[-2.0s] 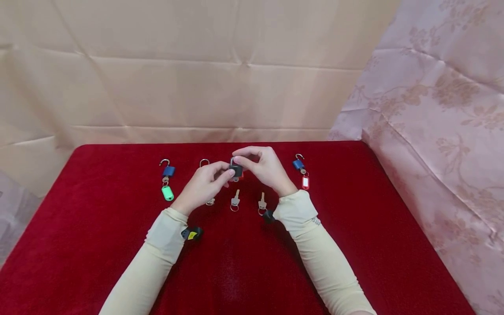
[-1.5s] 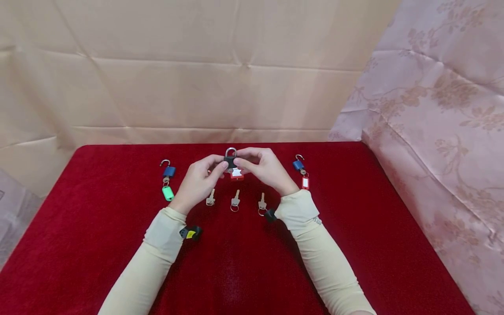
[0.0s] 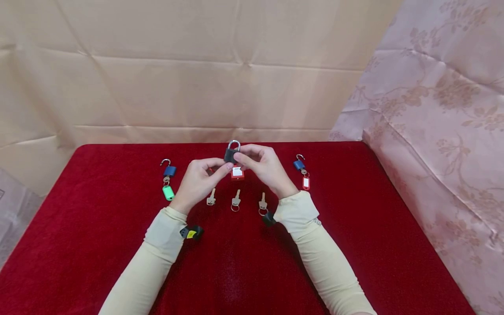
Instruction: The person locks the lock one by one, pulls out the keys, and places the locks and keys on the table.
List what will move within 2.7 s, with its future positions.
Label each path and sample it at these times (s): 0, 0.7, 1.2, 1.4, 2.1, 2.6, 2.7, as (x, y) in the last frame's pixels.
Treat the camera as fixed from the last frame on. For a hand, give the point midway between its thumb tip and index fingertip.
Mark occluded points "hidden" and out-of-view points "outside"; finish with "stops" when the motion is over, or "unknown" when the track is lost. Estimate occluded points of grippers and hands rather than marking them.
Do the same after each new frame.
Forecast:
black padlock: (232, 153) (232, 153) (233, 153) (232, 154) (250, 140) (259, 136) (261, 136)
left hand: (233, 168) (233, 168) (233, 169) (233, 169) (236, 171) (246, 171) (249, 170)
right hand: (235, 155) (235, 156) (236, 155) (236, 155) (253, 142) (262, 138) (263, 139)

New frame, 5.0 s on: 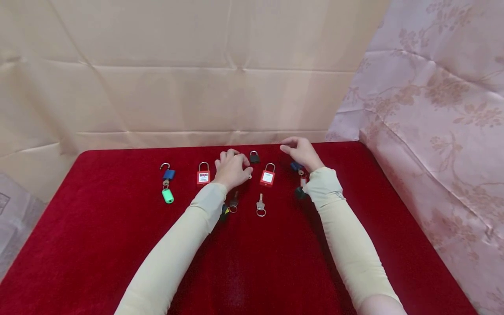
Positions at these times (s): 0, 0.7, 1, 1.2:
left hand: (251, 169) (273, 178) (271, 181) (270, 185)
right hand: (281, 146) (293, 160) stops

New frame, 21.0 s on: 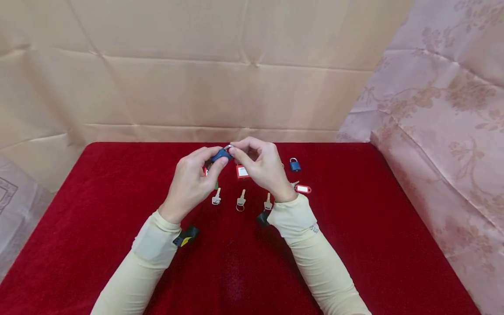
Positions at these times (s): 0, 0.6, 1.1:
blue padlock: (223, 155) (233, 153) (238, 153)
key with green tag: (215, 183) (226, 180) (234, 178)
left hand: (227, 158) (236, 165) (239, 168)
right hand: (231, 151) (239, 144) (242, 143)

